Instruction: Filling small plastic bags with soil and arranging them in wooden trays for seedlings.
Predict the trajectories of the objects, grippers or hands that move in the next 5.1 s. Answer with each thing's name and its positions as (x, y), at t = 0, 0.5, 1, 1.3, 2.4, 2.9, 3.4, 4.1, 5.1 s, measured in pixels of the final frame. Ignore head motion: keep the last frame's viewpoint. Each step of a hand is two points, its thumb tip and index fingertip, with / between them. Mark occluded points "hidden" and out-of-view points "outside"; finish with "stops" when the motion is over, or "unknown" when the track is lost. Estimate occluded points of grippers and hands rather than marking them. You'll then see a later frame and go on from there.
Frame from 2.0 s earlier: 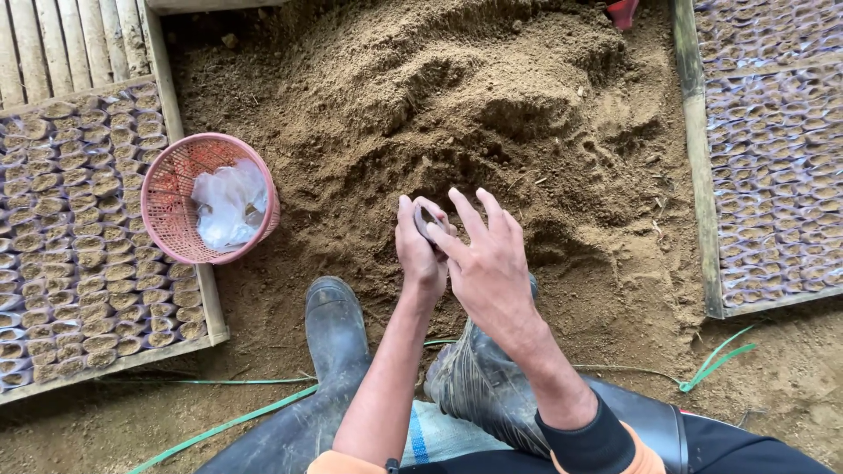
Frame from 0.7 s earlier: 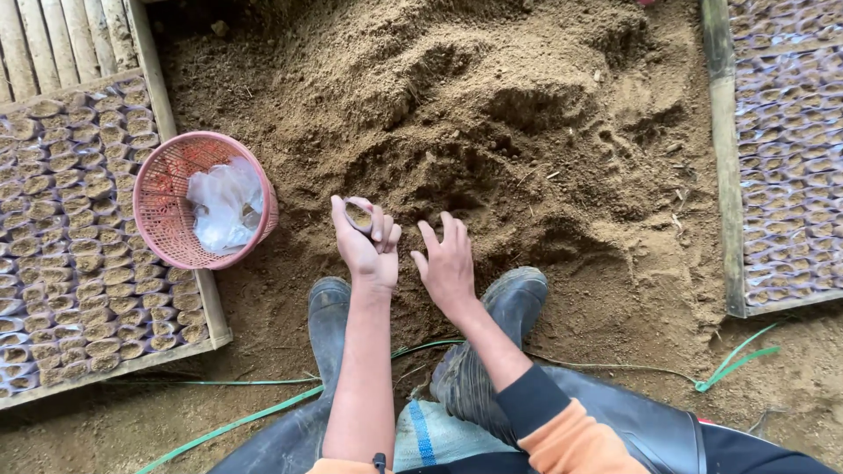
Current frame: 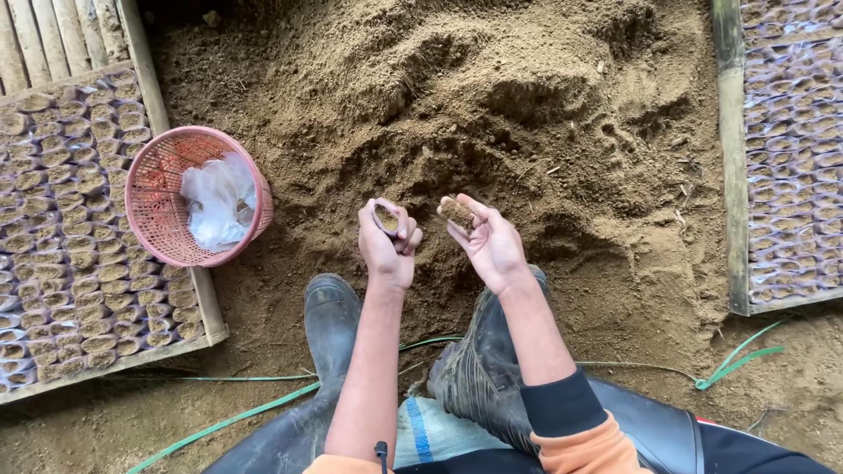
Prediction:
small plastic bag of soil: (386, 220) (410, 223) (424, 219) (424, 223) (367, 220) (377, 222) (408, 225) (426, 222) (424, 229)
left hand: (374, 199)/(394, 211) (396, 201)/(418, 213) (407, 198)/(434, 211) (408, 193)/(429, 211) (349, 198)/(376, 210) (366, 200)/(385, 210) (396, 205)/(411, 214) (406, 203)/(433, 212) (406, 203)/(436, 224)
right hand: (477, 206)/(458, 194) (462, 212)/(460, 194) (443, 220)/(436, 191) (453, 231)/(426, 200) (425, 255)/(433, 207) (466, 204)/(461, 184) (489, 208)/(475, 189) (448, 252)/(421, 236) (449, 244)/(421, 219)

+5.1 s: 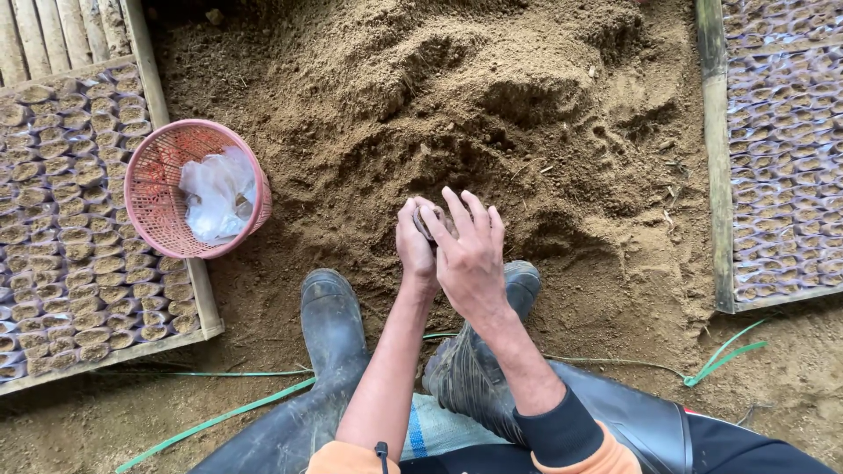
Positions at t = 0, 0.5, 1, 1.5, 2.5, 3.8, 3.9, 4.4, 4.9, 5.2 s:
small plastic bag of soil: (425, 222) (409, 218) (389, 214) (397, 215) (421, 216) (425, 218) (424, 218) (424, 215) (419, 213) (415, 215)
left hand: (408, 197)/(438, 218) (387, 191)/(412, 214) (371, 190)/(395, 200) (383, 193)/(400, 203) (406, 194)/(430, 206) (409, 187)/(435, 207) (408, 188)/(435, 207) (405, 192)/(434, 212) (400, 197)/(430, 222) (407, 190)/(438, 218)
right hand: (450, 238)/(423, 212) (436, 230)/(403, 199) (447, 232)/(439, 208) (487, 211)/(474, 197) (451, 214)/(460, 167) (414, 247)/(426, 218) (416, 246)/(426, 221) (414, 235)/(424, 213) (407, 241)/(419, 211) (404, 240)/(416, 206)

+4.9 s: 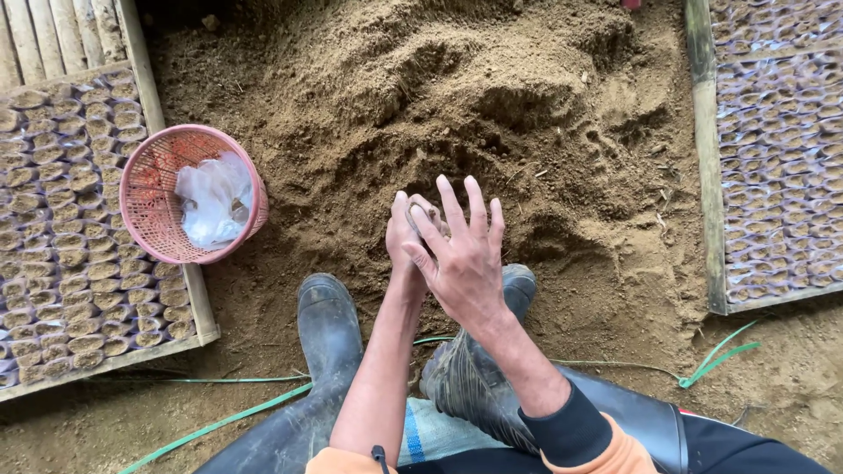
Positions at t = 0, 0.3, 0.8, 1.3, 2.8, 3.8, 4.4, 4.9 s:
small plastic bag of soil: (415, 217) (411, 219) (416, 225) (409, 222) (423, 206) (424, 205) (425, 199) (436, 206)
left hand: (396, 201)/(425, 226) (403, 194)/(433, 222) (403, 195)/(438, 224) (389, 193)/(425, 224) (403, 175)/(440, 206) (406, 174)/(441, 204) (402, 169)/(440, 197) (410, 174)/(451, 201)
right hand: (402, 245)/(414, 215) (400, 244)/(411, 210) (404, 251)/(412, 214) (395, 253)/(404, 214) (410, 233)/(422, 200) (410, 237)/(423, 201) (414, 230)/(429, 205) (428, 242)/(437, 205)

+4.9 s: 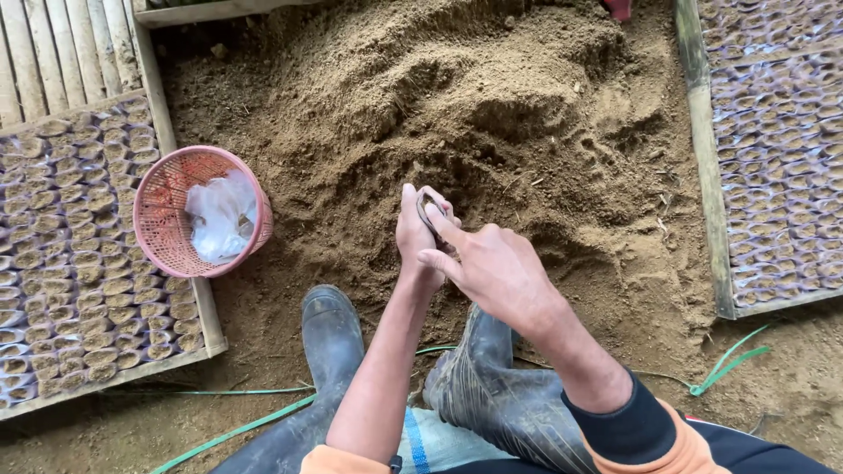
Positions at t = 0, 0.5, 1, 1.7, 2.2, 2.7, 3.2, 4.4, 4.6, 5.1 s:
left hand: (404, 184)/(444, 208) (400, 183)/(435, 213) (398, 187)/(427, 211) (397, 190)/(432, 215) (389, 187)/(431, 209) (400, 196)/(434, 219) (388, 192)/(432, 215) stops
right hand: (418, 247)/(428, 212) (400, 249)/(425, 216) (402, 246)/(416, 220) (396, 243)/(412, 210) (403, 247)/(420, 216) (410, 251)/(421, 232) (407, 254)/(417, 220) (404, 246)/(416, 209) (406, 248)/(415, 219) (427, 237)/(435, 189)

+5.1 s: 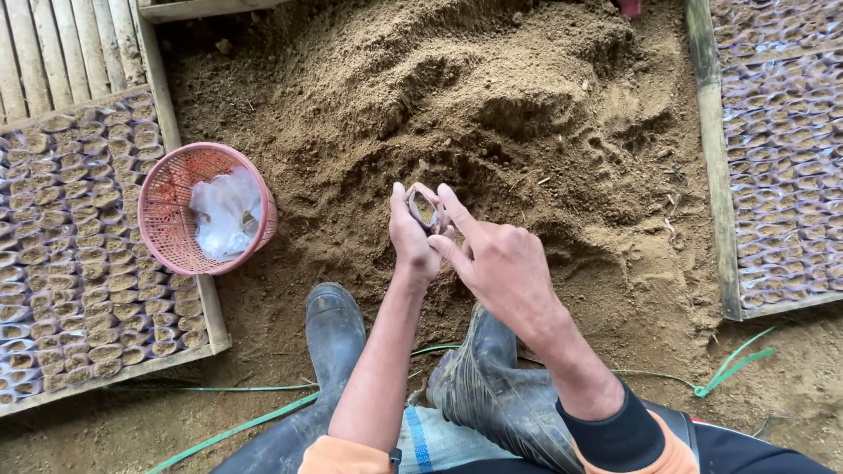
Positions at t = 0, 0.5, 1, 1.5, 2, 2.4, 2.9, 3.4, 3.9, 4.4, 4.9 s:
small plastic bag of soil: (423, 209) (424, 209) (423, 210) (424, 211) (421, 208) (413, 209) (420, 211) (424, 216) (425, 215) (424, 221) (389, 224)
left hand: (395, 185)/(437, 203) (401, 185)/(438, 211) (397, 181)/(432, 209) (395, 186)/(439, 214) (393, 181)/(435, 209) (388, 184)/(426, 210) (391, 184)/(432, 205) (398, 194)/(430, 212) (397, 192)/(438, 215) (402, 194)/(435, 223) (365, 205)/(393, 217)
right hand: (436, 239)/(445, 190) (450, 242)/(429, 216) (446, 244)/(423, 214) (455, 248)/(430, 214) (444, 244)/(423, 217) (438, 237)/(415, 213) (439, 225)/(432, 221) (441, 224)/(440, 219) (449, 229)/(426, 218) (448, 242)/(427, 231) (464, 234)/(443, 220)

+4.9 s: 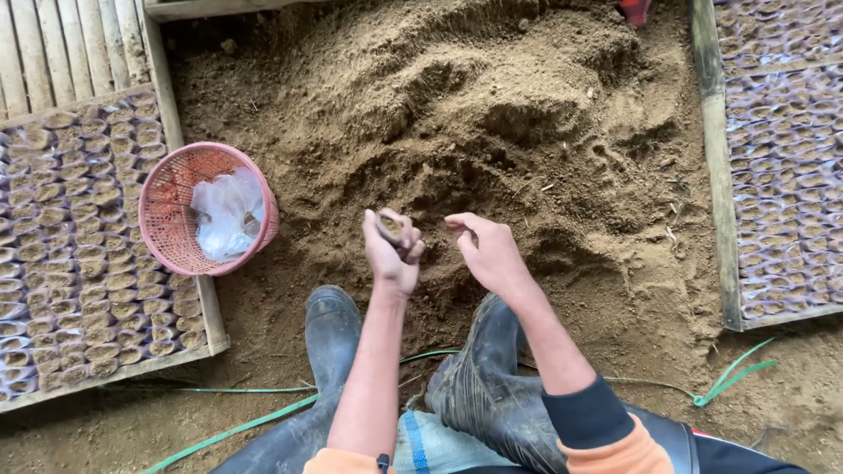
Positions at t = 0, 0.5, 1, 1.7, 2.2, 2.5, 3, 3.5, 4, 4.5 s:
small plastic bag of soil: (390, 228) (382, 225) (399, 230) (417, 226) (420, 234) (421, 227) (414, 212) (396, 210) (388, 213) (422, 214)
left hand: (365, 208)/(394, 220) (365, 204)/(388, 217) (384, 209)/(405, 220) (400, 203)/(430, 217) (406, 209)/(433, 231) (400, 205)/(430, 225) (396, 182)/(427, 203) (378, 183)/(405, 198) (370, 191)/(395, 204) (399, 193)/(424, 204)
right hand: (465, 239)/(445, 225) (456, 226)/(454, 210) (476, 219)/(469, 200) (431, 249)/(417, 228) (412, 256)/(413, 231) (411, 254)/(422, 223) (394, 236)/(413, 202) (452, 262)/(449, 228) (480, 219)/(469, 208) (447, 217)/(459, 176)

